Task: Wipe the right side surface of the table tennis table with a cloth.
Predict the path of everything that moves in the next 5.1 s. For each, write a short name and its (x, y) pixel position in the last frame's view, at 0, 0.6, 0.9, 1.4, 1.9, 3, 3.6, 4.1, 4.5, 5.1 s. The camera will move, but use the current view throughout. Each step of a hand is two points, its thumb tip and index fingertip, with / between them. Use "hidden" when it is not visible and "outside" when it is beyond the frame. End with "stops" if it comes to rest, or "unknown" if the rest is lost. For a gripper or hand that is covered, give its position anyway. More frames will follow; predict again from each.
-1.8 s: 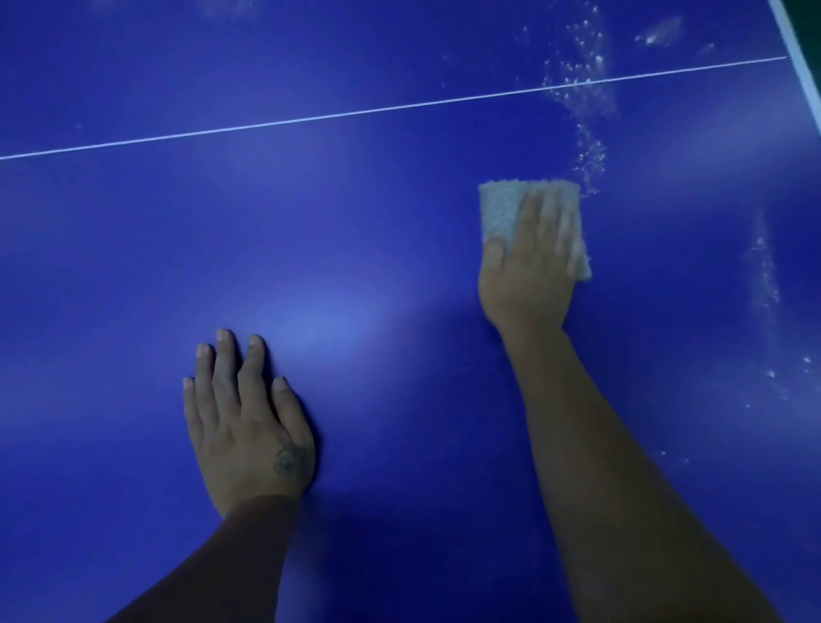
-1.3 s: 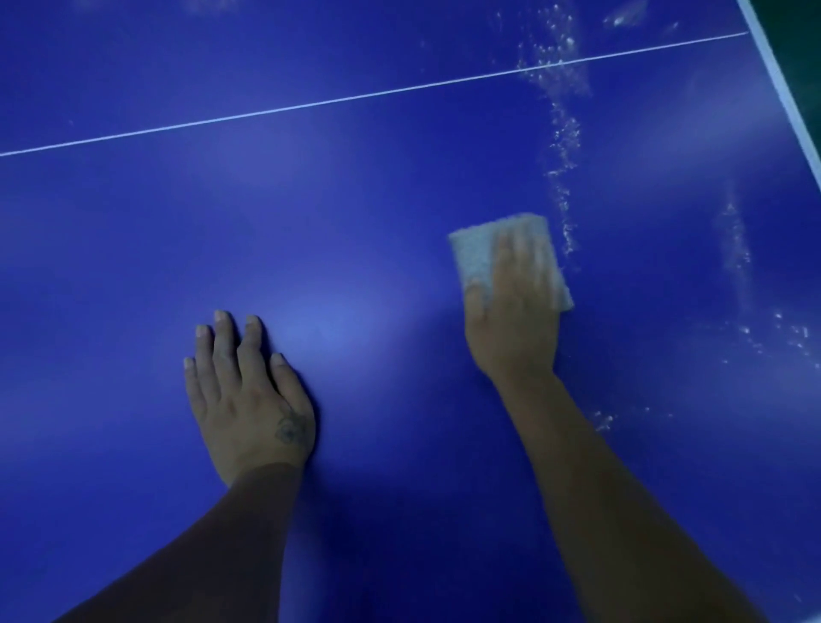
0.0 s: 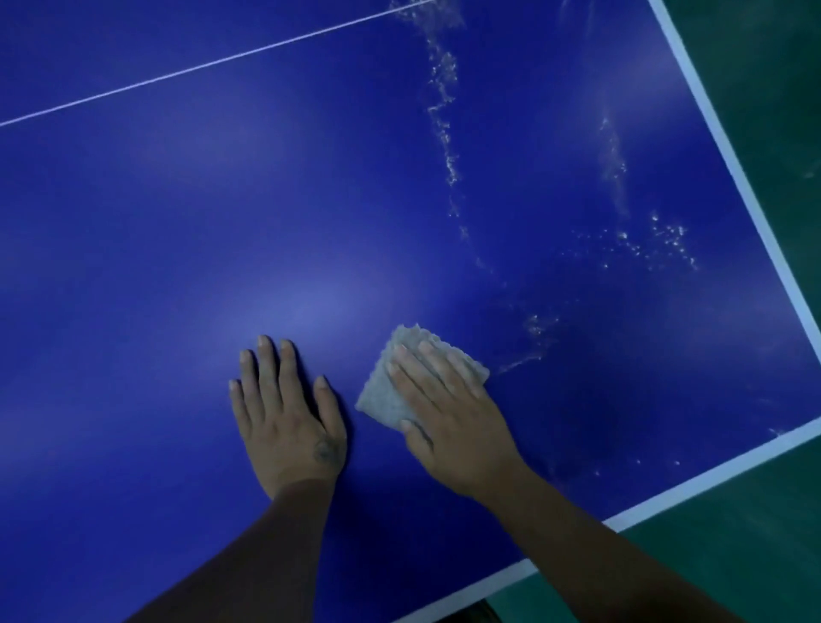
light blue-gray cloth: (421, 385) (423, 463) (503, 376) (548, 398) (583, 453) (664, 421) (582, 376) (552, 376) (549, 330) (494, 274)
left hand: (311, 379)/(271, 346) (308, 380)/(271, 345) (310, 379)/(274, 347) (360, 446)/(327, 408) (361, 448)/(327, 408) (446, 355)/(389, 330) (442, 353)/(393, 328) (434, 356)/(392, 328) (436, 357)/(394, 329) (428, 359)/(392, 329)
right hand: (412, 406)/(403, 352) (421, 491)/(395, 438) (485, 394)/(498, 335) (522, 402)/(536, 352) (564, 458)/(579, 405) (647, 429)/(666, 376) (568, 398)/(573, 343) (537, 401)/(537, 343) (530, 352)/(536, 296) (485, 293)/(472, 247)

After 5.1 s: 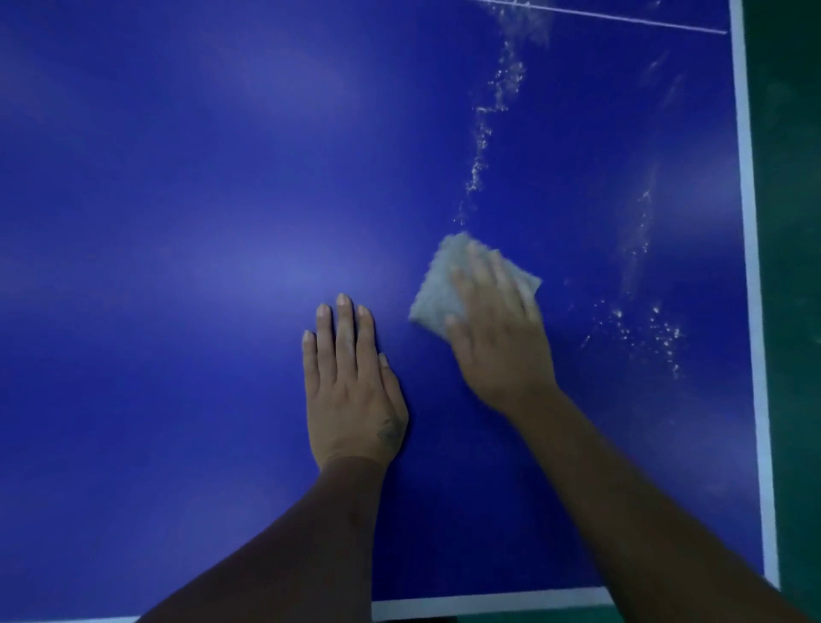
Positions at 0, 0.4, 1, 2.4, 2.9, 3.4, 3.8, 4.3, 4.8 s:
light blue-gray cloth: (473, 295) (439, 289) (511, 194) (499, 87) (465, 57) (563, 51) (602, 65) (573, 128) (571, 169)
left hand: (371, 353)/(348, 308) (331, 247)/(308, 214) (346, 190)/(315, 153) (339, 197)/(315, 158) stops
right hand: (456, 311)/(463, 260) (437, 298)/(436, 244) (503, 195)/(522, 152) (481, 86)/(505, 43) (442, 58)/(463, 5) (543, 50)/(576, 8) (582, 62)/(619, 27) (554, 125)/(585, 87) (555, 166)/(585, 123)

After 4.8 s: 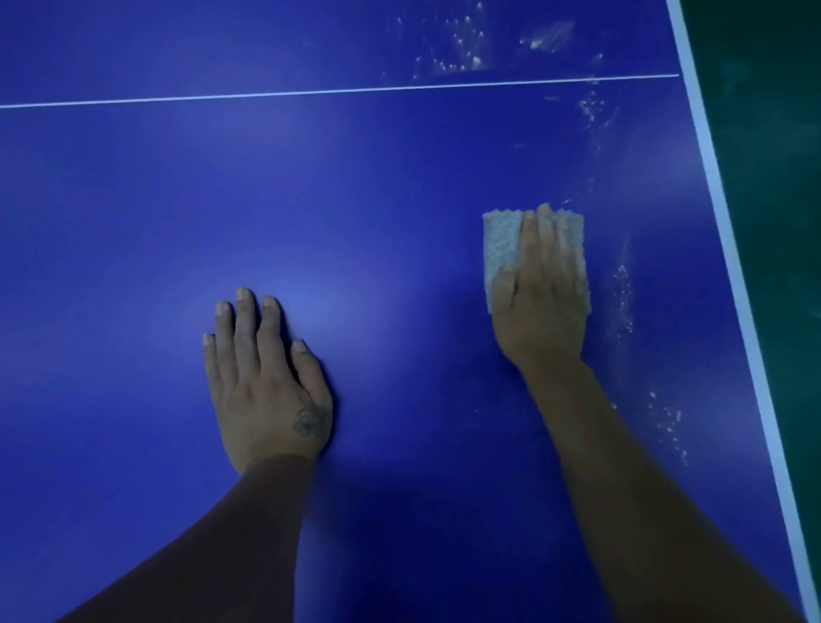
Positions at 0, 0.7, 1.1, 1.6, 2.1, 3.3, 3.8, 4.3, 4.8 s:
light blue-gray cloth: (536, 262) (475, 421) (501, 462) (567, 470) (654, 480) (801, 615) (803, 622) (769, 581) (751, 620)
left hand: (285, 343)/(251, 303) (290, 344)/(252, 301) (375, 441)/(351, 391) (452, 504)/(419, 445) (451, 501)/(420, 445) (459, 588)/(426, 542) stops
right hand: (518, 263)/(543, 210) (446, 432)/(454, 375) (469, 470)/(481, 415) (540, 474)/(561, 419) (620, 487)/(643, 429) (776, 599)/outside (767, 610)/(817, 568) (731, 574)/(773, 525) (710, 617)/(737, 558)

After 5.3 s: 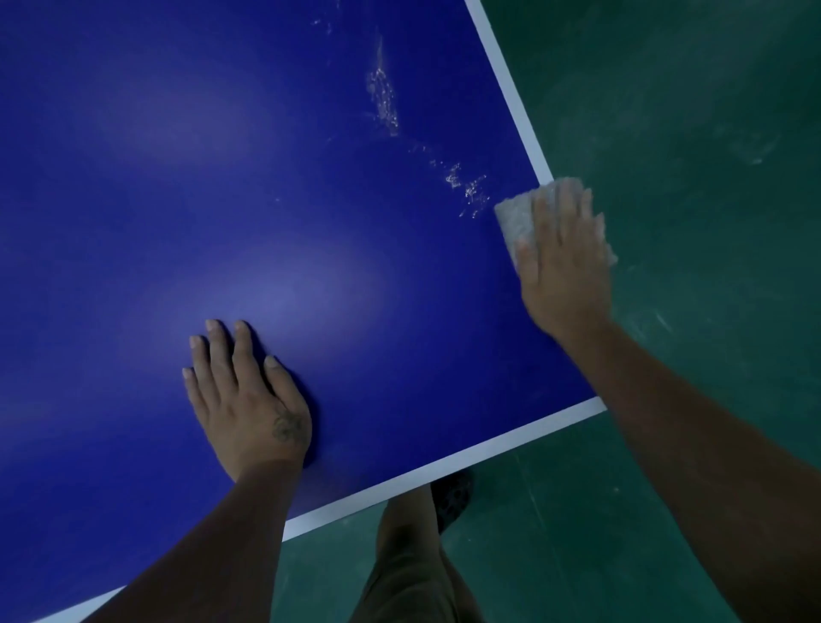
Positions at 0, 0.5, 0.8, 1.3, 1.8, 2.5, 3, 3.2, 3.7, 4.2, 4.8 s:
light blue-gray cloth: (555, 231) (562, 224) (475, 396) (528, 304) (526, 165) (423, 257) (467, 170) (500, 111) (378, 137) (496, 88) (331, 132)
left hand: (261, 360)/(224, 327) (260, 361)/(226, 329) (319, 310)/(285, 275) (305, 248)/(254, 227) (304, 250)/(252, 227) (299, 248)/(251, 226) (299, 249)/(251, 226) (295, 249)/(251, 226) (292, 253)/(251, 228) (295, 255)/(253, 229) (277, 263)/(221, 252)
right hand: (532, 231)/(553, 181) (542, 218)/(569, 174) (453, 421)/(443, 368) (496, 320)/(505, 268) (498, 170)/(519, 119) (404, 286)/(398, 228) (450, 194)/(445, 138) (476, 118)/(501, 69) (365, 161)/(355, 104) (475, 92)/(498, 45) (315, 152)/(315, 99)

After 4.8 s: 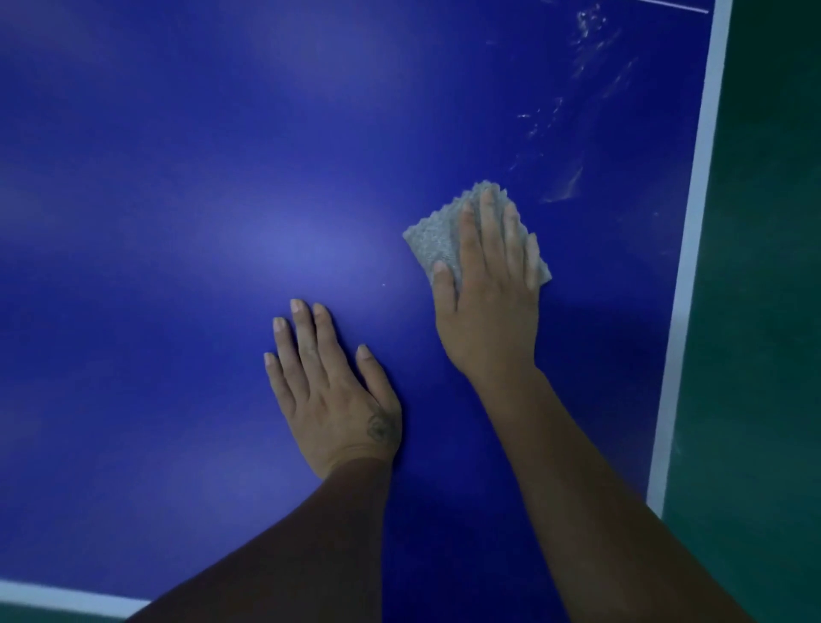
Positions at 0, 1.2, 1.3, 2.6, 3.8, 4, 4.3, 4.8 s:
light blue-gray cloth: (477, 249) (621, 256) (593, 271) (621, 262) (544, 143) (689, 1) (682, 61) (491, 128)
left hand: (350, 350)/(302, 313) (340, 356)/(305, 313) (340, 356)/(304, 313) (373, 348)/(342, 311) (511, 264)/(449, 247) (510, 264)/(447, 247) (509, 264)/(447, 246) (500, 269)/(449, 243)
right hand: (450, 261)/(481, 205) (595, 255)/(640, 208) (564, 281)/(593, 223) (585, 261)/(629, 208) (533, 175)/(513, 112) (661, 12)/outside (655, 83)/(657, 18) (476, 163)/(453, 95)

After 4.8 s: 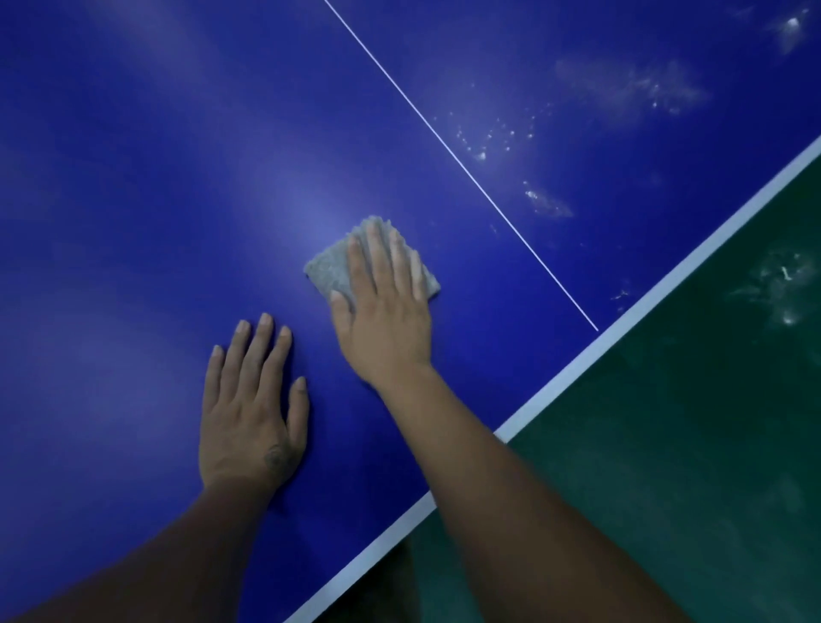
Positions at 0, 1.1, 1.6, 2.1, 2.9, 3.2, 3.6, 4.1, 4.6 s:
light blue-gray cloth: (372, 276) (565, 317) (583, 305) (620, 264) (516, 184) (502, 107) (469, 87) (502, 126) (519, 182)
left hand: (293, 376)/(274, 327) (448, 250)/(415, 221) (448, 250)/(416, 218) (458, 235)/(417, 217) (449, 241)/(415, 223) stops
right hand: (339, 289)/(363, 234) (543, 332)/(542, 284) (569, 329)/(552, 282) (609, 295)/(585, 246) (512, 216)/(477, 180) (489, 130)/(471, 81) (455, 111)/(435, 65) (489, 148)/(469, 108) (509, 207)/(486, 163)

